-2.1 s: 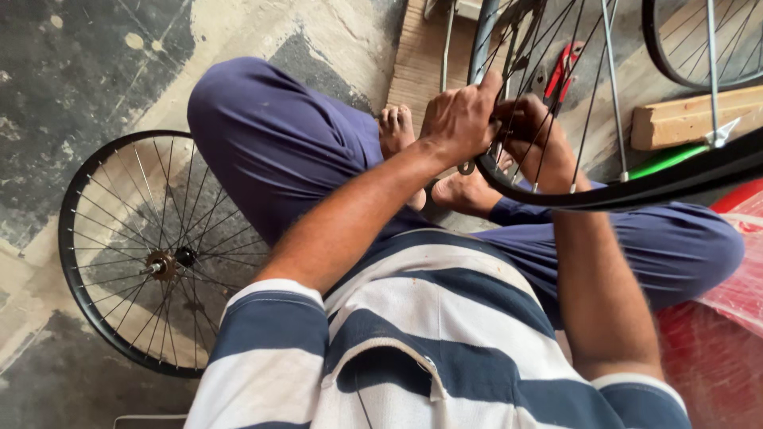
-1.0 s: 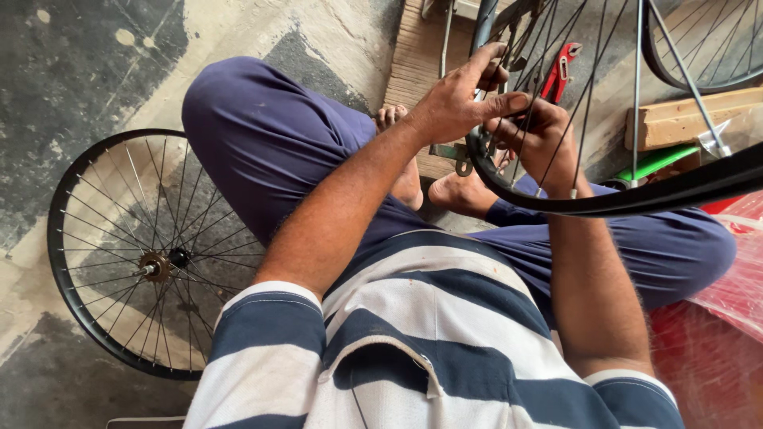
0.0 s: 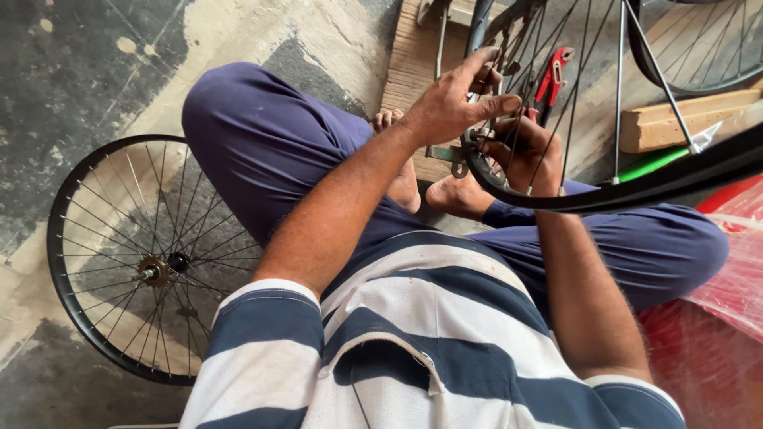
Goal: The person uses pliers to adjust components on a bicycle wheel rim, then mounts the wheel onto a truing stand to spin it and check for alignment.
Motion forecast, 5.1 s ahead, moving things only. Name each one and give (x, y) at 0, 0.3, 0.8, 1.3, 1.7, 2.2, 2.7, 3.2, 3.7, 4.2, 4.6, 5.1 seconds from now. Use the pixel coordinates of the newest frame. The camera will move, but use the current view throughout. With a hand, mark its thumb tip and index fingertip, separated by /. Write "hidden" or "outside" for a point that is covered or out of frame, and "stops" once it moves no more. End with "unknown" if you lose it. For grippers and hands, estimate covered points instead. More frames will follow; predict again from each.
black spoked bicycle wheel: (598, 102) (601, 105) (601, 102) (609, 108) (613, 127) (580, 120) (567, 125) (708, 136) (619, 137) stops
small round metal spoke wrench: (484, 131) (504, 125) (495, 119) (486, 113) (492, 122) (494, 118) (499, 122) (520, 106) (530, 142) (531, 142) (534, 142) (500, 145)
left hand: (510, 110)/(492, 48) (503, 88)/(498, 64) (500, 120)/(491, 105) (496, 118)/(487, 83) (513, 92)/(510, 82) (514, 108)/(509, 97) (482, 121)/(478, 97) (621, 218)/(612, 184) (483, 199)/(492, 173) stops
right hand: (511, 132)/(500, 126) (511, 130)/(509, 108) (493, 140)/(493, 116) (494, 138)/(490, 110) (515, 112)/(495, 112) (496, 129)/(500, 121) (502, 136)/(504, 104) (514, 114)/(521, 95) (539, 140)/(547, 134) (540, 134)/(544, 134) (539, 141)/(550, 137) (502, 145)/(495, 144)

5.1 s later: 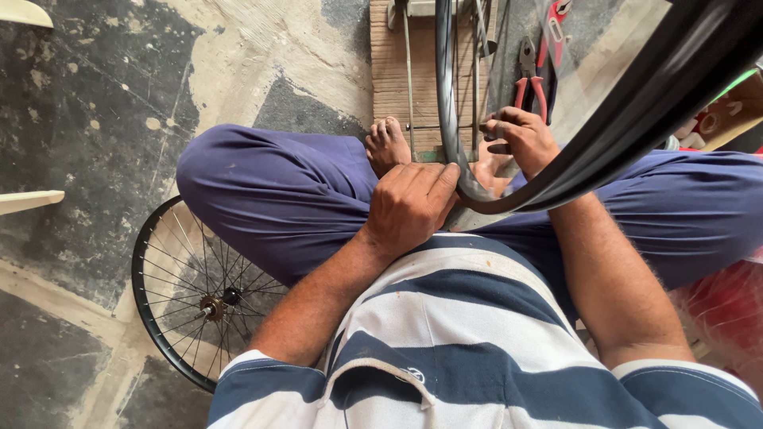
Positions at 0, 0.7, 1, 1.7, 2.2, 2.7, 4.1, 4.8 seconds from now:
black spoked bicycle wheel: (578, 93) (576, 93) (558, 91) (561, 74) (560, 73) (557, 71) (563, 66) (589, 69)
small round metal spoke wrench: (491, 124) (494, 124) (508, 106) (463, 112) (458, 117) (457, 139) (471, 122) (458, 108)
left hand: (458, 191)/(454, 166) (491, 216)/(473, 187) (440, 118)/(437, 107) (467, 88)/(454, 40) (467, 86)/(453, 39) (461, 80)/(465, 65) (473, 112)/(474, 102) (462, 117)/(452, 95)
right hand: (492, 123)/(487, 124) (503, 108)/(492, 127) (511, 118)/(504, 97) (457, 120)/(467, 98) (440, 115)/(447, 104) (475, 124)/(476, 127) (472, 128)/(479, 110) (466, 121)/(465, 104)

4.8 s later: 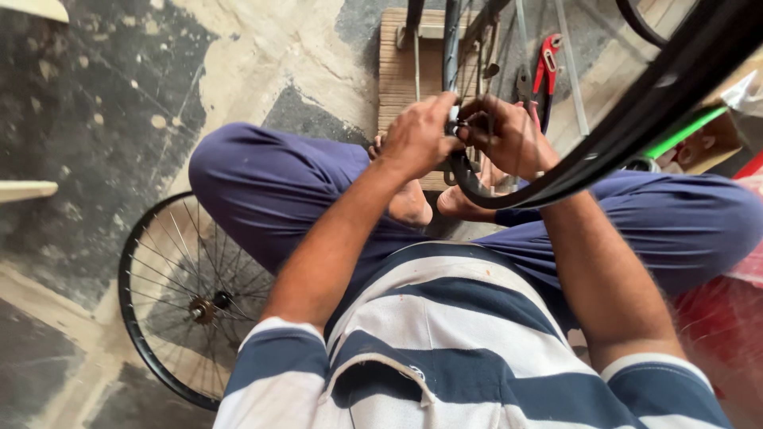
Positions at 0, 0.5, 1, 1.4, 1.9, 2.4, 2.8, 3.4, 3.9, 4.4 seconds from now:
black spoked bicycle wheel: (578, 93) (587, 100) (573, 109) (571, 109) (571, 104) (561, 102) (555, 101) stops
small round metal spoke wrench: (455, 120) (501, 115) (511, 124) (508, 125) (503, 122) (466, 139) (474, 134) (485, 127) (494, 122) (473, 142)
left hand: (460, 128)/(452, 107) (512, 221)/(499, 191) (454, 192)/(453, 170) (452, 187)/(451, 166) (459, 201)/(459, 178) (488, 108)/(461, 49) (480, 114)/(461, 71) (476, 115)/(463, 71) (466, 103)/(468, 87) (467, 115)/(471, 99)
right hand: (462, 132)/(462, 117) (506, 108)/(511, 100) (515, 119)/(523, 112) (512, 119)/(518, 112) (504, 120)/(507, 110) (471, 133)/(467, 116) (460, 136)/(473, 126) (467, 111)/(457, 119) (493, 134)/(488, 108) (469, 140)/(470, 131)

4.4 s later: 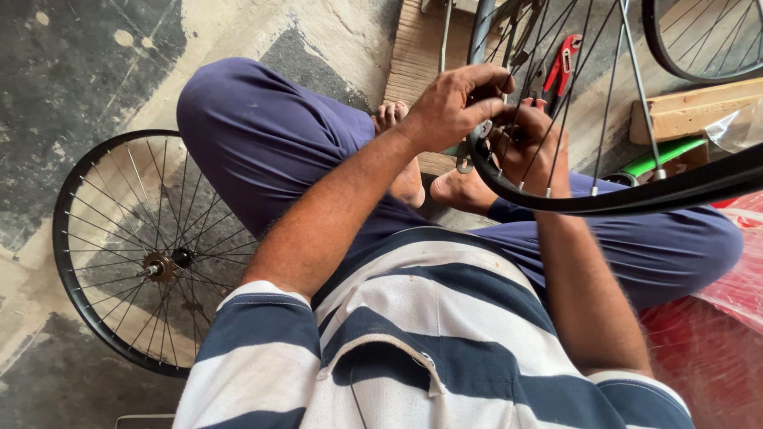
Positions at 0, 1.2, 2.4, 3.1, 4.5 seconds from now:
black spoked bicycle wheel: (602, 104) (715, 119) (622, 126) (624, 126) (632, 120)
small round metal spoke wrench: (498, 133) hidden (535, 121) (534, 120) (508, 113)
left hand: (503, 104)/(509, 87) (622, 234)/(605, 182) (480, 183)/(486, 159) (482, 182)/(487, 159) (484, 193)/(492, 171)
right hand: (494, 130)/(498, 121) (499, 118)/(519, 99) (543, 116)/(551, 109) (542, 117)/(549, 110) (507, 120)/(509, 98)

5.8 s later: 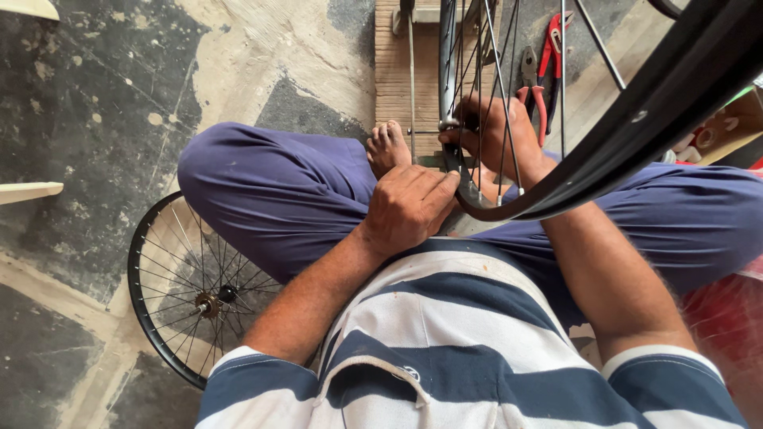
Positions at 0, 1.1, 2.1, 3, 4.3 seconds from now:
black spoked bicycle wheel: (582, 98) (596, 81) (590, 83) (589, 94) (589, 98)
small round metal spoke wrench: (449, 125) (465, 115) (466, 111) (526, 111) (517, 114)
left hand: (453, 193)/(454, 174) (467, 136)/(473, 109) (469, 121)/(456, 102) (453, 198)/(452, 171) (460, 194)/(457, 169)
right hand: (445, 137)/(462, 121) (485, 121)/(486, 101) (473, 113)/(472, 100) (531, 109)/(538, 96) (524, 111)/(529, 100)

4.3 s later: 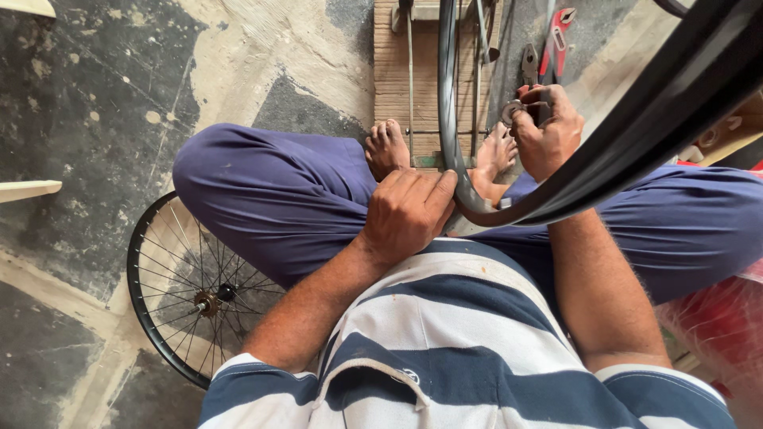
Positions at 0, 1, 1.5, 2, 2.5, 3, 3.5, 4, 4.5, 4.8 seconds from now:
black spoked bicycle wheel: (584, 100) (582, 96) (591, 77) (589, 64) (596, 67) (588, 78) (575, 84) (564, 87) (586, 84) (586, 95)
small round metal spoke wrench: (514, 113) (481, 113) (461, 100) (468, 90) (470, 97) (467, 96) (459, 98) (466, 101) (501, 84) (519, 102)
left hand: (454, 196)/(451, 172) (461, 219)/(451, 185) (467, 73)/(467, 67) (464, 80)/(472, 74) (478, 96)/(465, 69) (464, 82)/(451, 64) (463, 80)/(461, 68) (464, 108)/(451, 88) (518, 237)/(502, 196) (450, 181)/(453, 155)
right hand: (521, 110)/(526, 100) (484, 119)/(477, 97) (464, 101)/(466, 86) (461, 104)/(467, 103) (486, 119)/(476, 89) (466, 103)/(461, 87) (453, 118)/(458, 103) (480, 122)/(469, 91) (493, 85)/(503, 76) (524, 100)/(535, 89)

